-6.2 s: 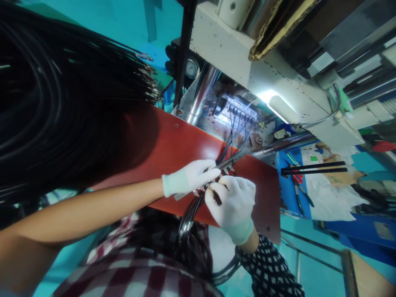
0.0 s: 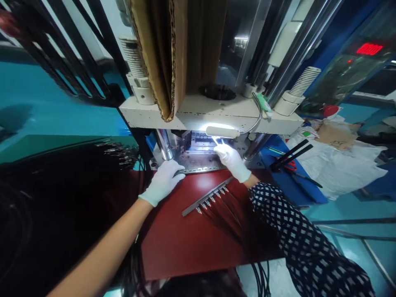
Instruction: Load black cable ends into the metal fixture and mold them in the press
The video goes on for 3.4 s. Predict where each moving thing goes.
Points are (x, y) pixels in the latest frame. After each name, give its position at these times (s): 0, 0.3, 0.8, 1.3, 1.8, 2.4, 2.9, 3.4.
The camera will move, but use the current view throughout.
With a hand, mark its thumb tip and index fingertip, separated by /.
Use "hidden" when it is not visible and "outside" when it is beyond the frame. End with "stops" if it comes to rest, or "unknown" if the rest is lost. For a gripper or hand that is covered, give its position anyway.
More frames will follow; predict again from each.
slotted metal fixture bar: (198, 170) (198, 170) (197, 170) (198, 170) (195, 170) (200, 170) (198, 171) (208, 177)
translucent plastic sprue scrap: (218, 143) (219, 164) (216, 161) (219, 163) (213, 162) (224, 154) (316, 206) hidden
left hand: (183, 173)/(184, 170) (184, 173)/(183, 170) (184, 174)/(184, 170) (184, 174)/(184, 170) (184, 174)/(184, 171) (184, 174)/(184, 171) (184, 177)/(183, 172) (191, 182)/(193, 176)
right hand: (215, 148)/(212, 149) (220, 167)/(219, 166) (218, 163)/(219, 165) (219, 165)/(220, 167) (216, 162)/(215, 164) (225, 162)/(223, 160) (324, 205)/(304, 194) (342, 265)/(338, 263)

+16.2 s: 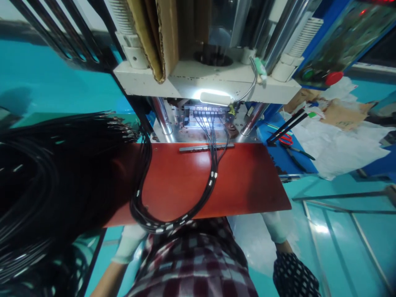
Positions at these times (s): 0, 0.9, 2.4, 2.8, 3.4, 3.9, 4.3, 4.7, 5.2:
slotted metal fixture bar: (207, 148) (207, 148) (207, 148) (207, 148) (207, 148) (192, 154) (181, 163) (188, 164) (187, 159)
bundle of black cables with metal ends: hidden hidden hidden (202, 231) (218, 193) (219, 197) (207, 200) (201, 202) (202, 203)
left hand: (139, 226)/(143, 229) (154, 208)/(157, 199) unknown

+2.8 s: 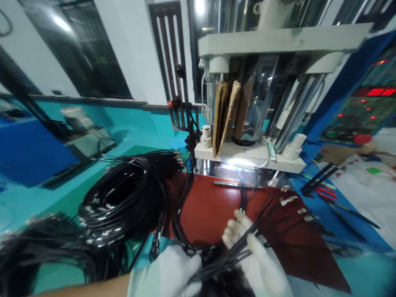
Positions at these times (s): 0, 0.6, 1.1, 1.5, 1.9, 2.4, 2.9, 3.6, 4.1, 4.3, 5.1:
slotted metal fixture bar: (238, 186) (238, 186) (225, 187) (219, 191) (225, 192) (224, 188) (222, 191) (224, 190) (222, 188) (221, 187) (225, 190)
bundle of black cables with metal ends: (232, 257) (248, 227) (248, 232) (237, 231) (231, 234) (232, 233) (234, 232) (230, 237) (231, 227) (232, 223) (231, 233)
left hand: (202, 286)/(197, 278) (216, 209)/(212, 210) (219, 190)/(215, 188) (214, 189)/(214, 206) (223, 191)/(223, 212) (223, 191)/(221, 203) (221, 191)/(220, 206) (223, 194)/(219, 206) (219, 191)/(219, 202) (218, 190)/(218, 202) (222, 197)/(217, 205)
right hand: (254, 229)/(241, 213) (253, 198)/(253, 196) (242, 206)/(238, 211) (225, 206)/(223, 216) (218, 212)/(218, 220) (225, 203)/(223, 207) (225, 201)/(223, 207) (217, 208)/(218, 214) (227, 197)/(223, 202) (230, 197)/(224, 205) (220, 204)/(221, 210)

